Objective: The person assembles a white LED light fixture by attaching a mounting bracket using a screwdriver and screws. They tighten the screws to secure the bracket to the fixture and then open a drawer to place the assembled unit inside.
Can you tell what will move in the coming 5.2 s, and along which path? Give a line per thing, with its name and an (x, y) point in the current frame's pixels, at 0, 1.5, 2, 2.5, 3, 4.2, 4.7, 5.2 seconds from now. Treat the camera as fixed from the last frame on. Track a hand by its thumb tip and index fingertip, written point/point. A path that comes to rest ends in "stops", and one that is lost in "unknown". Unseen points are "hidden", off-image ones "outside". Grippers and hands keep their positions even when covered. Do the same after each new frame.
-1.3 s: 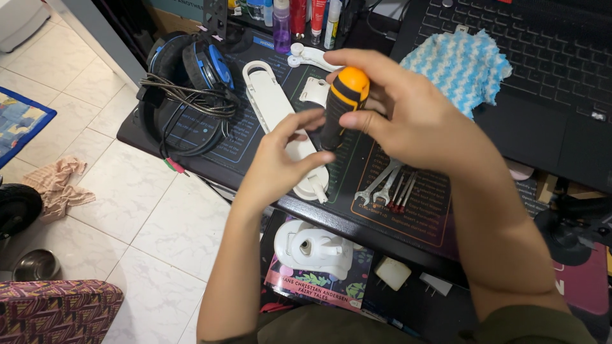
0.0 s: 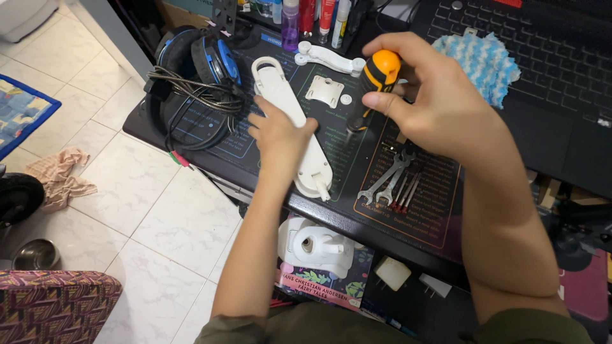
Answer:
orange and black screwdriver: (371, 92) (337, 118) (322, 116) (313, 124) (310, 127) (303, 129) stops
long white LED light fixture: (291, 124) (290, 121) (288, 127) (276, 126) stops
left hand: (314, 125)/(253, 100) (314, 117)/(267, 111) (312, 116)/(269, 116) (298, 154)/(305, 135) (305, 174)/(303, 151) (312, 174)/(303, 160) (315, 174)/(304, 159) (308, 171)/(301, 171)
right hand: (370, 102)/(372, 56) (340, 130)/(343, 70) (321, 131)/(322, 76) (300, 144)/(301, 84) (281, 143)/(319, 98) (296, 154)/(285, 94) (290, 152)/(280, 94) (299, 154)/(277, 100)

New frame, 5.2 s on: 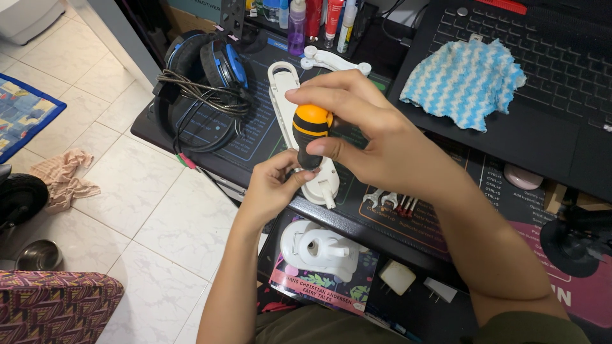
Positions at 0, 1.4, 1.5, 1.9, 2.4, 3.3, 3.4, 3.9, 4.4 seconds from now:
left hand: (314, 174)/(307, 174) (310, 171)/(310, 165) (310, 170)/(306, 169) (309, 172)/(312, 165) (309, 171)/(310, 166) (311, 182)/(308, 141) (300, 164)/(305, 127) (308, 150)/(311, 124) (296, 153)/(312, 116)
right hand: (311, 156)/(292, 102) (312, 151)/(301, 101) (301, 156)/(297, 98) (292, 143)/(313, 101) (295, 146)/(301, 104) (314, 141)/(293, 119) (313, 143)/(289, 117) (300, 159)/(304, 95) (297, 150)/(312, 117)

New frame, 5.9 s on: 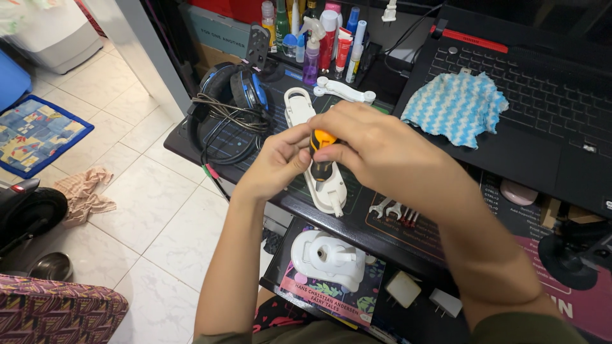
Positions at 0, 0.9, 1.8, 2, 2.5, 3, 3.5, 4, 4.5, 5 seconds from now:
orange and black screwdriver: (322, 149) (322, 142) (333, 141) (327, 149) (326, 133) (324, 151) (328, 132) (326, 140) (328, 144) (327, 148)
left hand: (308, 155)/(325, 123) (317, 162)/(325, 131) (329, 164)/(329, 129) (311, 141)/(338, 128) (339, 159)/(319, 136) (323, 157)/(333, 140) (340, 161)/(320, 136) (336, 161)/(325, 138) (327, 172)/(312, 137) (322, 184)/(325, 176)
right hand: (314, 160)/(312, 134) (313, 159)/(316, 131) (326, 157)/(327, 127) (331, 147)/(315, 117) (316, 143)/(324, 108) (337, 147)/(307, 127) (316, 148)/(317, 106) (328, 160)/(305, 110) (332, 143)/(313, 117) (338, 162)/(304, 130)

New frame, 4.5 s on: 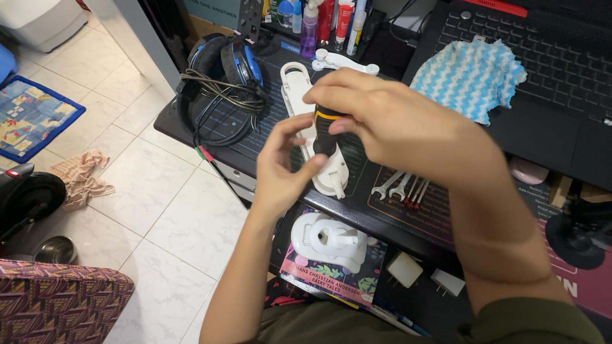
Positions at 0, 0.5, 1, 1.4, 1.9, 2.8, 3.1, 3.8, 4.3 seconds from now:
orange and black screwdriver: (325, 128) (326, 132) (334, 121) (352, 113) (393, 128) (368, 165) (354, 171) (304, 177) (305, 179)
long white LED light fixture: (308, 128) (308, 128) (308, 128) (308, 128) (322, 126) (294, 127) (284, 131) (285, 125) (289, 126)
left hand: (325, 158)/(309, 121) (322, 169)/(324, 161) (327, 168)/(317, 161) (329, 185)/(302, 165) (360, 174)/(300, 144) (274, 168)/(246, 159) (266, 174)/(241, 159) (248, 161)/(236, 148) (255, 166)/(238, 151)
right hand: (329, 127)/(308, 98) (336, 147)/(298, 113) (314, 136)/(315, 89) (337, 117)/(342, 83) (390, 134)/(415, 123) (372, 175)/(359, 155) (357, 179)/(347, 167) (312, 187)/(299, 171) (311, 183)/(295, 180)

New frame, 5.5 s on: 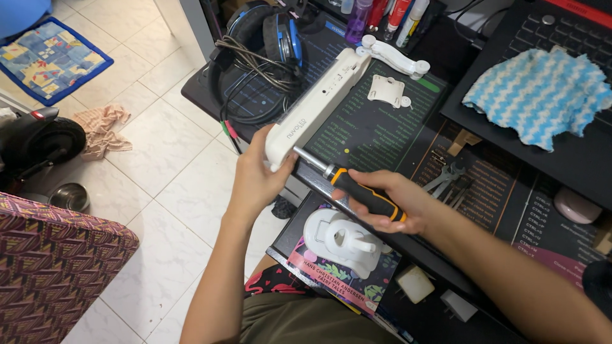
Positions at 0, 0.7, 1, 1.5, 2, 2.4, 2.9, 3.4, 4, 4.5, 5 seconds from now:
orange and black screwdriver: (354, 188) (349, 183) (353, 191) (353, 185) (355, 187) (356, 186) (357, 186) (373, 178) (382, 179) stops
left hand: (295, 154)/(278, 125) (294, 156)/(277, 125) (295, 157)/(278, 127) (295, 158)/(278, 127) (296, 158)/(278, 128) (295, 158)/(279, 128) (296, 157)/(278, 128) (289, 153)/(270, 130) (289, 155)/(272, 131) (299, 160)/(273, 117) (311, 171)/(311, 161)
right hand: (356, 171)/(338, 197) (340, 193)/(348, 166) (353, 184)/(334, 175) (351, 203)/(348, 171) (353, 201)/(358, 178) (353, 202)/(356, 180) (355, 203)/(358, 180) (372, 195)/(376, 172) (382, 198)/(381, 179) (385, 199)/(382, 179) (383, 200)/(377, 181)

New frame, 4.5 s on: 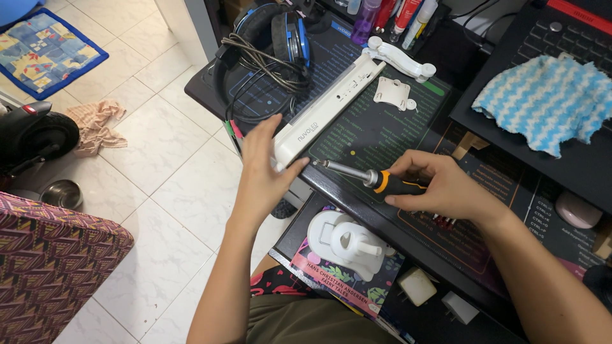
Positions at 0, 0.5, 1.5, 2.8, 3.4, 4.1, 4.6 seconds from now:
orange and black screwdriver: (390, 183) (387, 185) (462, 175) (503, 191) (519, 214) stops
long white LED light fixture: (325, 110) (324, 105) (337, 106) (333, 120) (374, 83) (357, 84) (352, 82)
small precision screwdriver with red cap: hidden hidden hidden hidden (457, 206) (438, 184) (365, 170)
left hand: (305, 161)/(280, 117) (319, 173)/(319, 162) (310, 155)/(289, 118) (324, 146)/(295, 119) (366, 148)/(365, 112) (326, 105)/(365, 120) (322, 100)/(355, 109)
right hand: (391, 201)/(388, 181) (389, 203)/(383, 183) (462, 191)/(477, 174) (507, 208)/(515, 185) (460, 204)/(469, 215) (442, 203)/(447, 201) (380, 180)/(388, 178)

